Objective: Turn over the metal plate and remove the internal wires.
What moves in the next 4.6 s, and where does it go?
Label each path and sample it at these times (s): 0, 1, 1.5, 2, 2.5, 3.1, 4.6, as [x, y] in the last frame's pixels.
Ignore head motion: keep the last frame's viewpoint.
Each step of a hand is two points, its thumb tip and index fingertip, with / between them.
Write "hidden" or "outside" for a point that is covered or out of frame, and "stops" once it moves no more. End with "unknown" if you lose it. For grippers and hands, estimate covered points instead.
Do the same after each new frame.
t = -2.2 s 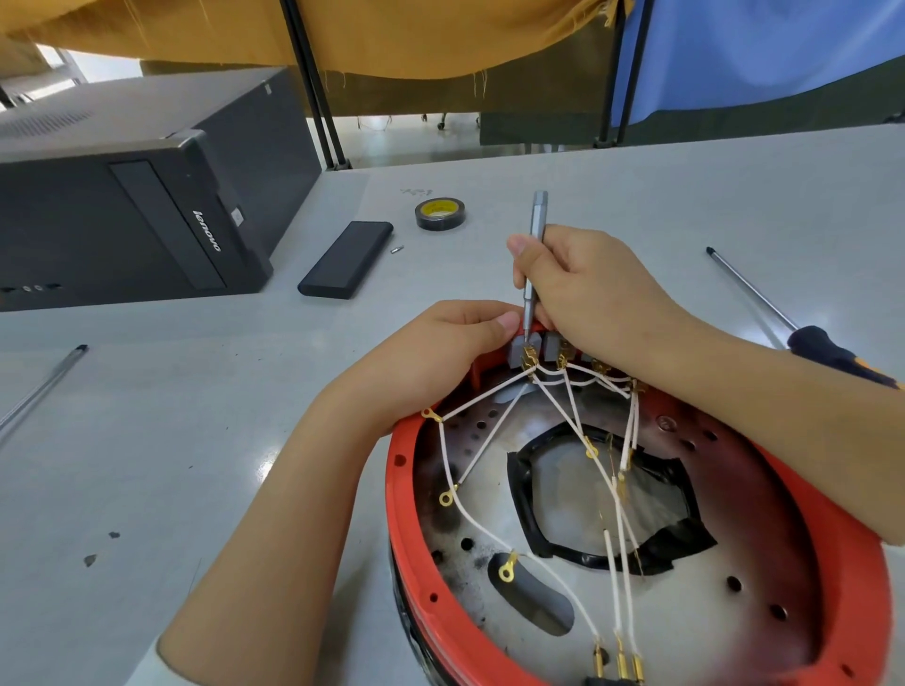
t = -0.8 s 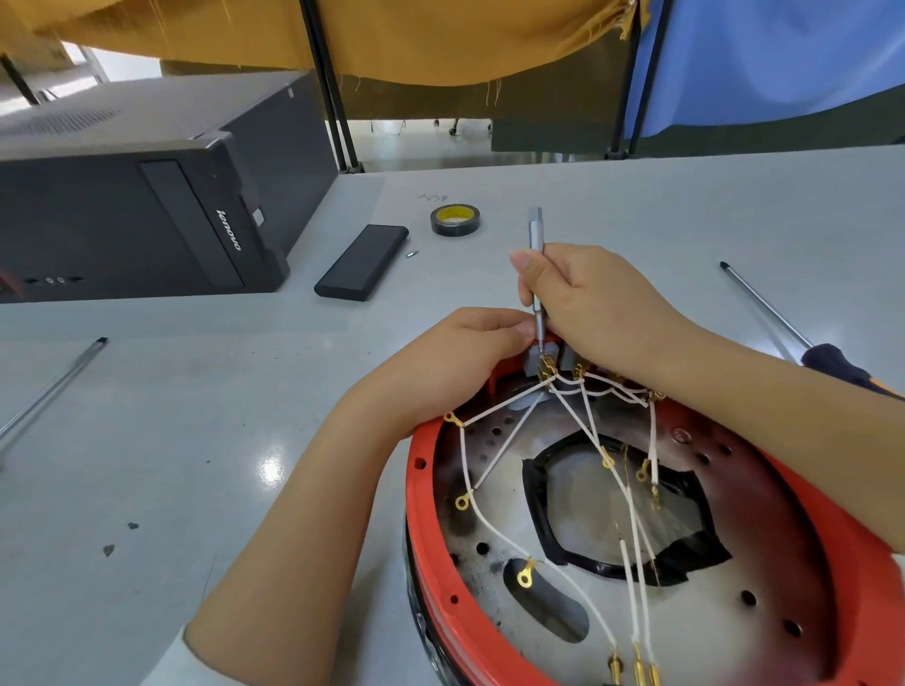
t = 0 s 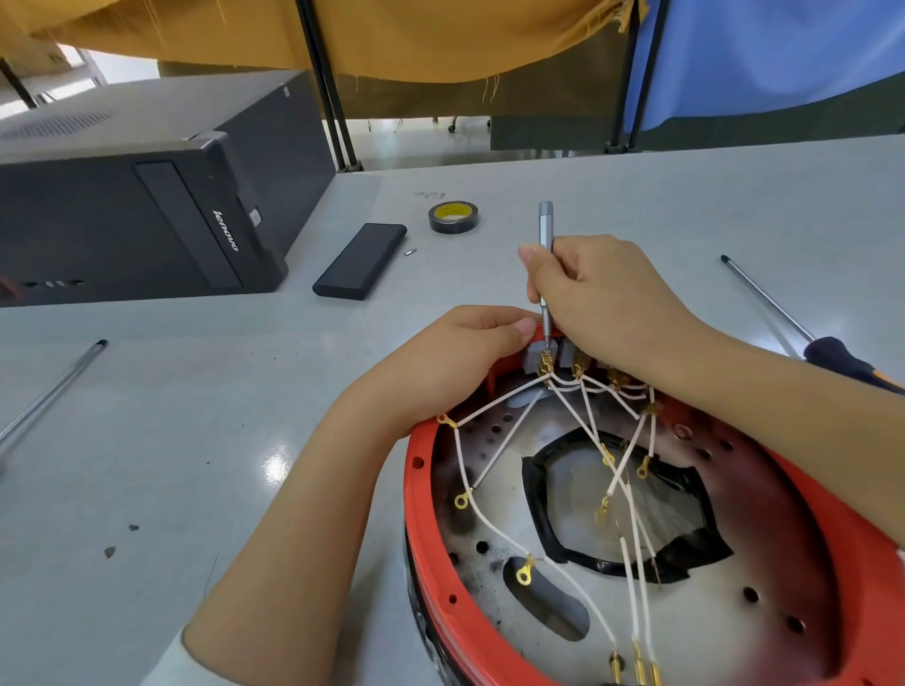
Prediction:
small silver precision screwdriver: [546, 272] [563, 265] [557, 266] [549, 269] [563, 258] [611, 274] [580, 288]
red cooker base with metal plate: [643, 532] [642, 537] [642, 537] [640, 536] [641, 533] [626, 523] [627, 508]
left hand: [533, 316]/[574, 327] [537, 317]/[579, 325] [537, 319]/[576, 325] [534, 321]/[573, 334] [533, 325]/[573, 334] [533, 322]/[570, 333] [517, 314]/[554, 330]
right hand: [521, 240]/[533, 298] [540, 234]/[542, 285] [534, 231]/[543, 284] [526, 238]/[529, 294] [538, 228]/[539, 287] [567, 269]/[579, 284] [532, 293]/[556, 314]

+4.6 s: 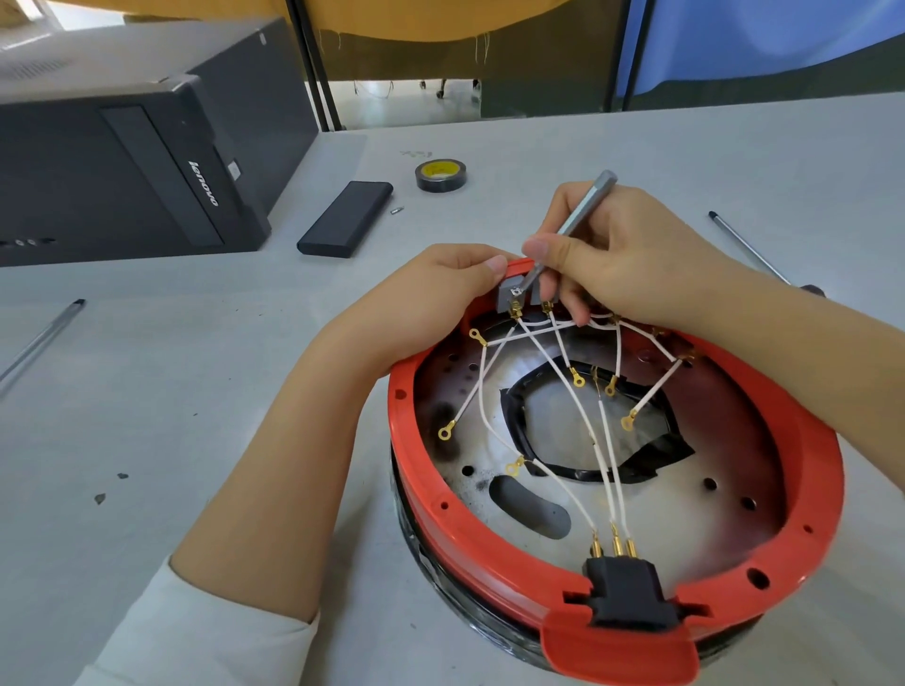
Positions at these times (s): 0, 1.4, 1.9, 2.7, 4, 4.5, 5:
small silver precision screwdriver: [566, 231] [576, 366] [662, 107] [549, 180] [594, 246] [588, 231] [576, 229]
red cooker base with metal plate: [608, 447] [595, 441] [597, 437] [603, 440] [581, 454] stops
long white wire with brass terminals: [573, 392] [595, 432] [573, 192] [543, 239] stops
left hand: [503, 261]/[540, 277] [504, 259]/[542, 270] [507, 251]/[543, 262] [508, 256]/[546, 263] [519, 247]/[528, 279] stops
right hand: [518, 238]/[542, 257] [545, 407]/[569, 385] [547, 149]/[617, 129] [507, 217]/[538, 208] [536, 236]/[586, 255] [549, 236]/[580, 243] [546, 238]/[569, 249]

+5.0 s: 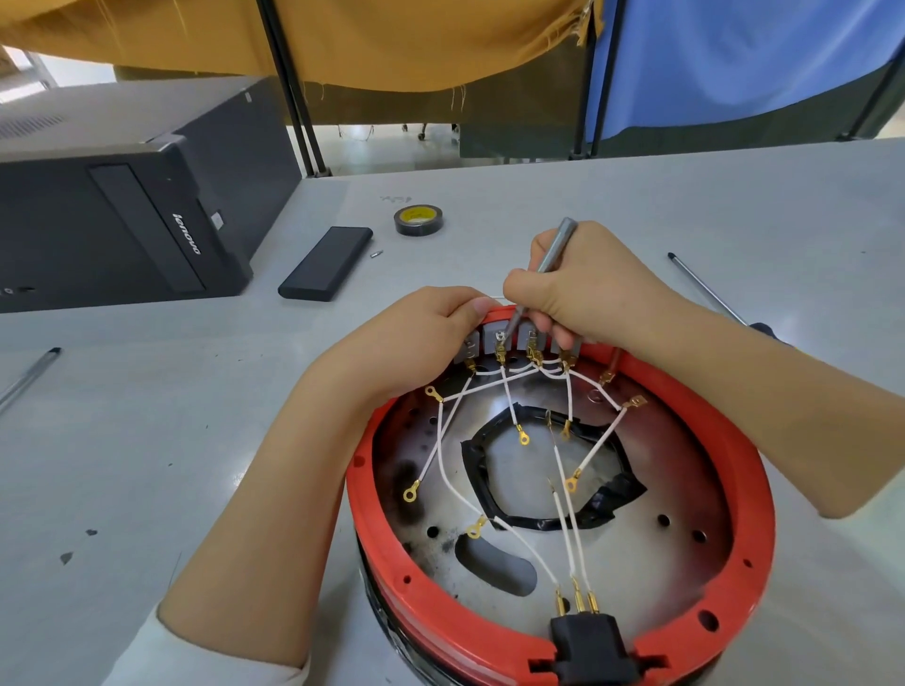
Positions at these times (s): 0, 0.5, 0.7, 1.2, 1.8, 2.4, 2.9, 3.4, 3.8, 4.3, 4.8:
small silver precision screwdriver: [540, 277] [549, 266] [548, 330] [508, 377] [595, 205] [516, 275] [558, 236] [555, 292] [551, 298] [540, 288] [542, 286]
short white wire with brass ring terminal: [511, 400] [511, 400] [511, 400] [519, 332] [528, 268] [518, 305] [532, 297] hidden hidden hidden hidden
left hand: [487, 294]/[503, 319] [487, 290]/[498, 321] [490, 296]/[497, 329] [488, 295]/[502, 325] [487, 289]/[509, 314] [486, 294]/[512, 308] [459, 312]/[470, 329] [483, 300]/[509, 307] stops
right hand: [513, 285]/[534, 296] [488, 261]/[512, 282] [473, 346]/[485, 365] [493, 380]/[493, 368] [516, 249]/[561, 216] [507, 299]/[504, 287] [507, 191]/[500, 271] [510, 275]/[550, 297] [501, 296]/[544, 306] [499, 272]/[528, 291] [503, 288]/[533, 295]

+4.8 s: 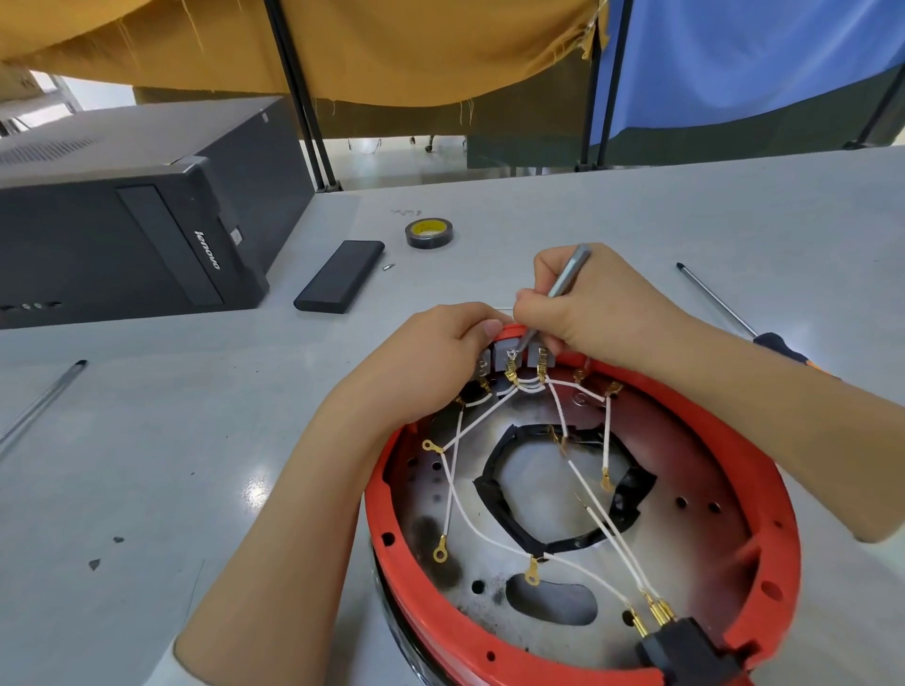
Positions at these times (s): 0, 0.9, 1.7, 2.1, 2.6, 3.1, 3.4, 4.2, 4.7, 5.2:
small silver precision screwdriver: [553, 298] [607, 308] [596, 300] [594, 297] [576, 293] [579, 300] [582, 291] [602, 364] [541, 408] [610, 367]
short white wire with tarnished ring terminal: [559, 407] [559, 407] [559, 407] [559, 407] [559, 407] [559, 407] [559, 407] [540, 437] [536, 434] [576, 400]
right hand: [514, 301]/[545, 307] [558, 290]/[596, 316] [564, 283]/[593, 308] [561, 281]/[589, 308] [551, 286]/[576, 329] [536, 283]/[572, 309] [544, 281]/[575, 316] [532, 401]/[529, 402] [542, 456]/[525, 424] [553, 415]/[584, 383]

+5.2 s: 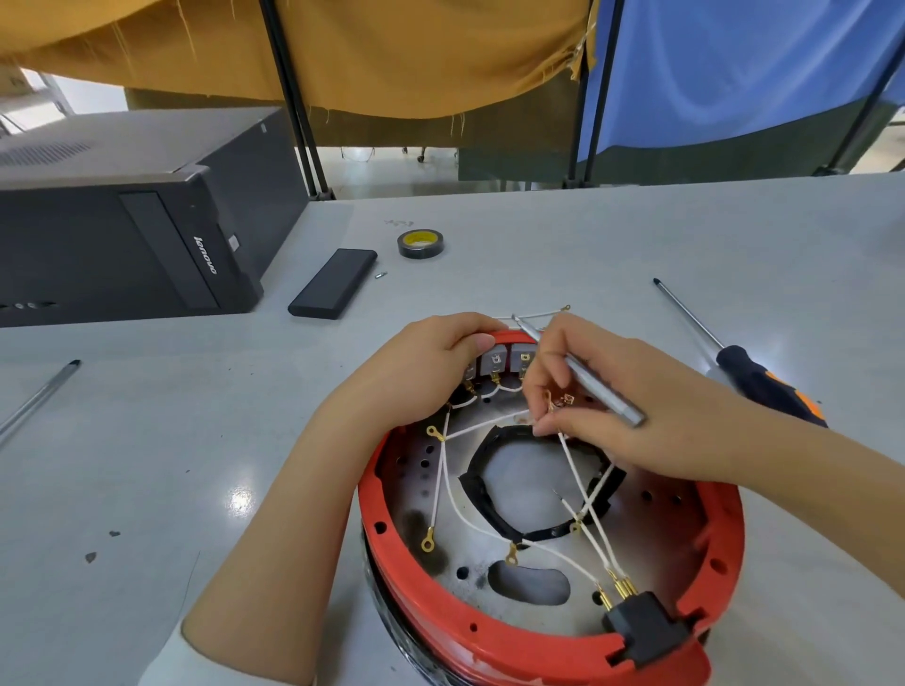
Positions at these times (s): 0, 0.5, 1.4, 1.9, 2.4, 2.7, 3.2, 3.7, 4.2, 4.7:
small silver precision screwdriver: [583, 373] [599, 325] [531, 254] [528, 249] [501, 337] [518, 324] [515, 325] [498, 317] [507, 316] [509, 321]
red cooker base with metal plate: [549, 501] [545, 500] [552, 480] [555, 495] [556, 498] [563, 493] [567, 496] stops
short white wire with tarnished ring terminal: [552, 403] [557, 395] [520, 297] [502, 304] hidden hidden hidden hidden hidden hidden
left hand: [486, 331]/[512, 328] [486, 330]/[514, 327] [483, 330]/[508, 321] [476, 320]/[498, 307] [464, 321]/[475, 361] [488, 310]/[511, 341] [486, 314]/[492, 353] [485, 313]/[501, 354] [487, 314]/[504, 353] [488, 310]/[495, 354]
right hand: [532, 418]/[558, 388] [546, 371]/[578, 331] [509, 283]/[515, 257] [481, 240]/[494, 263] [450, 327]/[495, 335] [480, 324]/[515, 326] [476, 324]/[516, 329] [479, 305]/[499, 325] [484, 290]/[516, 317] [479, 304]/[515, 323]

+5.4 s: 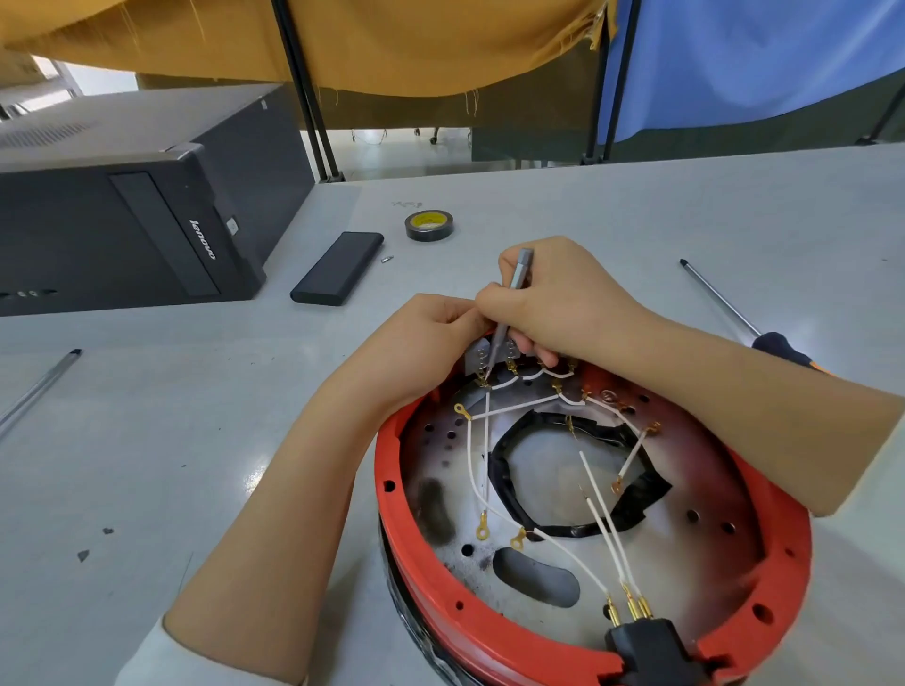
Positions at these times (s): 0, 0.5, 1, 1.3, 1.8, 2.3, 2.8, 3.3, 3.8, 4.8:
small silver precision screwdriver: [509, 308] [587, 300] [561, 307] [549, 294] [566, 289] [596, 309] [581, 298] [581, 304] [566, 303] [616, 303]
left hand: [493, 301]/[502, 349] [504, 297]/[538, 311] [508, 296]/[536, 314] [508, 296]/[536, 315] [505, 297]/[535, 318] [496, 299]/[524, 322] [499, 303]/[523, 327] [496, 301]/[522, 321] [497, 300]/[522, 325] [492, 301]/[516, 327]
right hand: [489, 296]/[514, 306] [521, 298]/[572, 315] [514, 295]/[559, 315] [520, 298]/[552, 300] [530, 287]/[563, 298] [549, 289]/[596, 318] [553, 296]/[584, 302] [544, 289]/[586, 312] [542, 303]/[572, 308] [585, 296]/[619, 312]

